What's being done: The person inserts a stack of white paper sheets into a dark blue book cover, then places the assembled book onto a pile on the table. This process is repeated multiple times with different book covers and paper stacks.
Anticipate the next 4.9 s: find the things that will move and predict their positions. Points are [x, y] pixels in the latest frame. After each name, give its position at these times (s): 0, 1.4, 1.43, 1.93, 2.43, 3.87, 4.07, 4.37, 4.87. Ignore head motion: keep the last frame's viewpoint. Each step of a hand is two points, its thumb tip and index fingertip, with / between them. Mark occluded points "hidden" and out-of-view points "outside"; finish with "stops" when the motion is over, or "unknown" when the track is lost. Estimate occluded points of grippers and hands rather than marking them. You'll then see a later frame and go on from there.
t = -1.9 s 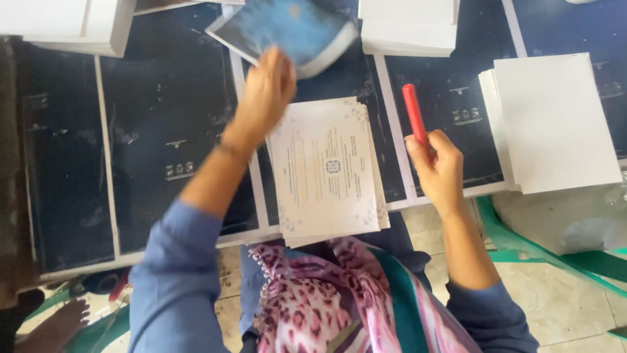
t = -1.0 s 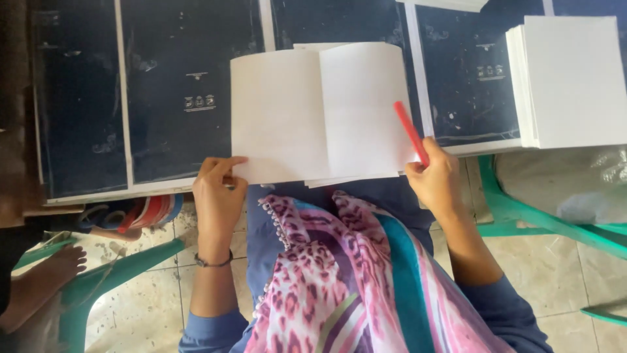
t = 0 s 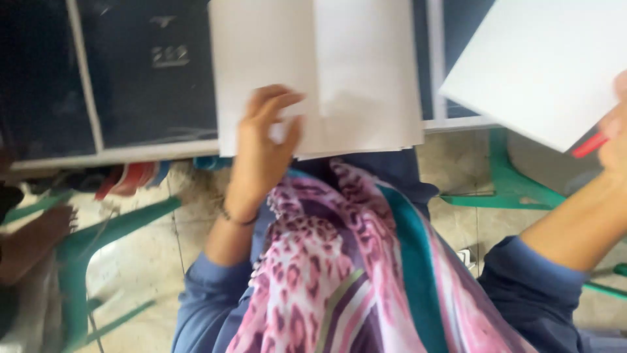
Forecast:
red stick tool: hidden [435, 61] [435, 61] [404, 63] [408, 94] [461, 69] [481, 58] [344, 96] [426, 76]
dark blue and white book cover: [316, 74] [333, 64] [335, 63] [338, 71] [366, 59] outside outside outside hidden
dark blue and white book cover: hidden hidden hidden hidden hidden hidden outside [327, 23] [316, 64]
white paper insert: hidden [372, 72] [373, 71] [355, 73] hidden hidden hidden hidden hidden
left hand: [298, 120]/[303, 100] [313, 150]/[325, 140] [307, 160]/[321, 154] [317, 129]/[331, 90] [370, 139]/[373, 95] unknown

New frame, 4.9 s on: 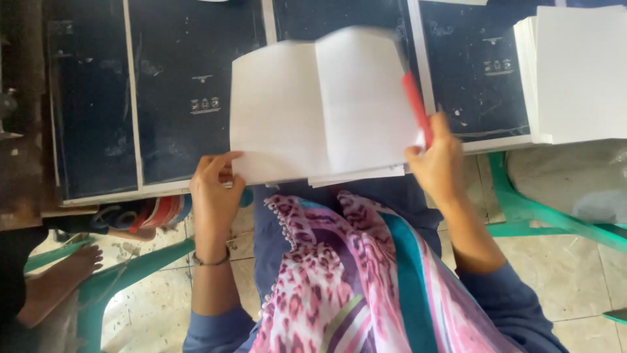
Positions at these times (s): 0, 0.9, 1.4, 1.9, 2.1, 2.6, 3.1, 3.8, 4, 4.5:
red stick tool: [418, 113] outside outside [595, 162] [514, 100] [455, 94] [429, 99] [405, 101] [419, 117] [407, 130]
dark blue and white book cover: [323, 108] [312, 118] [319, 114] [319, 120] [320, 121] [324, 123] [320, 123] [320, 123] [349, 117] [348, 115]
white paper insert: [586, 74] [587, 88] [606, 87] [520, 98] [409, 115] [366, 119] [371, 115] [369, 117] hidden hidden
left hand: [234, 179]/[240, 154] [250, 161]/[251, 148] [262, 154]/[263, 143] [311, 157]/[318, 146] [346, 165]/[339, 143] [329, 171]/[325, 151] [325, 168]/[326, 152] [331, 159]/[344, 139] [373, 166]/[369, 128] [372, 171]/[372, 131]
right hand: [418, 148]/[426, 129] [626, 90]/outside outside [559, 110]/[585, 94] [460, 117]/[489, 95] [416, 116]/[432, 99] [405, 121]/[424, 119] [390, 120]/[405, 127] [399, 145]/[413, 150] [403, 152]/[412, 144]

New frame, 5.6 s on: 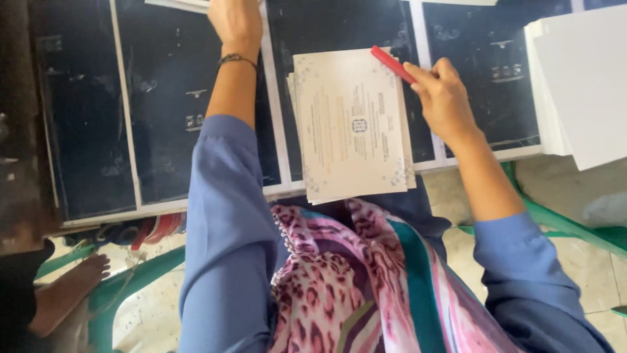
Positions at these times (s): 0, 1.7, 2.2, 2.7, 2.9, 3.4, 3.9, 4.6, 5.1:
red stick tool: [398, 68] hidden hidden hidden [486, 92] [449, 96] [438, 103] [417, 102] [424, 103]
dark blue and white book cover: [186, 4] [317, 128] [319, 130] [311, 132] [314, 130] [319, 127] [319, 127] [316, 127] [350, 121]
white paper insert: [591, 88] hidden hidden [499, 107] [388, 124] [371, 123] [369, 123] [367, 124] hidden
left hand: outside [233, 191]/[234, 177] [234, 188]/[231, 180] [322, 179]/[320, 154] [337, 175]/[327, 148] [324, 180]/[323, 161] [322, 182]/[322, 158] [289, 232]/[283, 207] [367, 164]/[367, 133]

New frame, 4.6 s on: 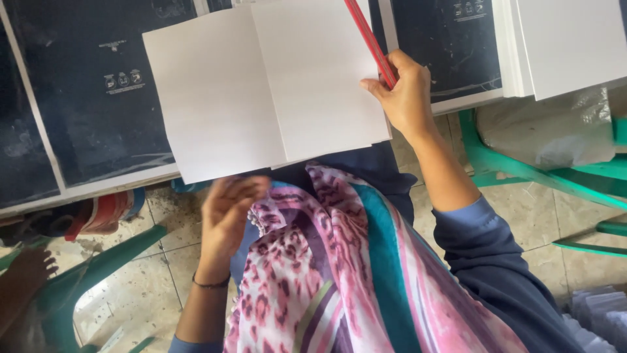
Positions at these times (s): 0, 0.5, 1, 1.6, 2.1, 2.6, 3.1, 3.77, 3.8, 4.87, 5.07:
red stick tool: [374, 49] [381, 49] [337, 69] [260, 132] [357, 45] [406, 59] [381, 99] [394, 89] [396, 87] [450, 58] [463, 51]
dark blue and white book cover: [267, 86] [302, 75] [305, 76] [304, 79] [311, 81] [311, 81] [311, 81] hidden hidden hidden hidden
dark blue and white book cover: hidden hidden hidden hidden hidden outside [316, 80] [280, 97] [280, 97] [272, 87] [273, 91]
white paper insert: [576, 41] [576, 41] [576, 41] [576, 41] [576, 41] [576, 41] [576, 41] [576, 41] [576, 41] [380, 82] [356, 87]
left hand: [247, 203]/[237, 177] [325, 122]/[321, 85] [350, 177]/[362, 159] [282, 173]/[297, 165] outside [157, 2]/[165, 13] [317, 166]/[325, 148] [214, 184]/[185, 157] [215, 184]/[187, 157] [266, 143]/[266, 126] [304, 146]/[296, 119]
right hand: [360, 83]/[384, 81] [366, 72]/[374, 87] [359, 104]/[344, 90] [294, 125]/[255, 118] [380, 66]/[367, 40] [386, 92]/[390, 58] [367, 137]/[376, 111] [392, 120]/[399, 100] [396, 116]/[402, 101] unknown

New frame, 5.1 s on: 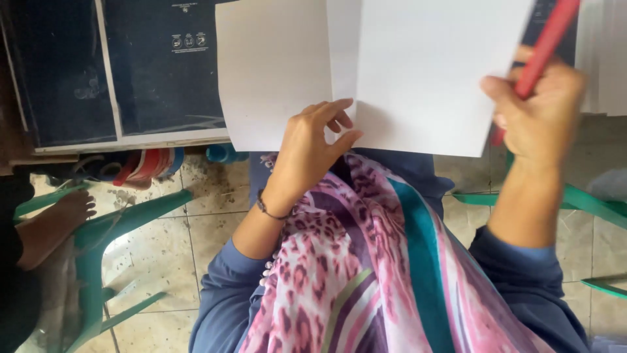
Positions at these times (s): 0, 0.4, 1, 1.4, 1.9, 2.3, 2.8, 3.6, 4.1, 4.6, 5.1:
red stick tool: [541, 54] [478, 47] [467, 49] [450, 44] [463, 49] [433, 79] [329, 128] outside [491, 37] [285, 161] [507, 61]
dark blue and white book cover: [328, 71] [328, 69] [329, 64] [325, 67] [365, 58] [363, 60] [363, 56] [368, 57] [368, 57] [368, 57] hidden
dark blue and white book cover: hidden hidden hidden hidden hidden hidden hidden hidden outside [316, 45] [346, 47]
white paper insert: [433, 71] [393, 65] [392, 62] [379, 66] hidden hidden hidden hidden hidden hidden hidden
left hand: [354, 129]/[351, 100] [331, 131]/[328, 106] [332, 132]/[329, 104] [282, 174]/[277, 151] [367, 106]/[367, 72] [393, 147]/[402, 100] [384, 175]/[386, 162] outside outside [300, 137]/[289, 120] [266, 128]/[255, 94]
right hand: [486, 76]/[511, 53] [439, 69]/[455, 51] [429, 73]/[452, 65] [421, 75]/[446, 72] [437, 53]/[436, 65] [411, 118]/[434, 100] [331, 109]/[313, 95] [436, 19]/outside [481, 61]/[487, 50] [303, 133]/[297, 125] [481, 85]/[496, 60]

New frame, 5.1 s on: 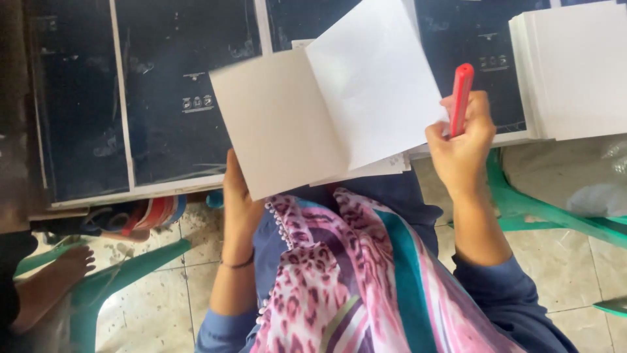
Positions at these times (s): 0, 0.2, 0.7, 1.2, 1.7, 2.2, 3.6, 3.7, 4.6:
red stick tool: [459, 106] [453, 103] outside outside [482, 89] [450, 87] [411, 91] [399, 91] [297, 155]
dark blue and white book cover: [328, 103] [332, 114] [319, 121] [319, 121] [314, 122] [317, 120] [304, 116] [297, 112] [349, 111]
white paper insert: [583, 71] [583, 71] [576, 81] [605, 84] [392, 112] [371, 112] [370, 111] [350, 115] hidden
left hand: [265, 172]/[255, 144] [232, 161]/[233, 142] [218, 172]/[218, 152] [224, 159]/[224, 143] [336, 163]/[334, 144] [325, 172]/[320, 150] [268, 184]/[261, 158] [300, 154]/[290, 122] [367, 205]/[375, 196]
right hand: [444, 126]/[451, 106] [443, 136]/[445, 116] [579, 79]/[617, 80] outside [433, 120]/[454, 101] [410, 116]/[427, 101] [388, 125]/[415, 119] [382, 121]/[407, 120] [310, 115]/[326, 110]

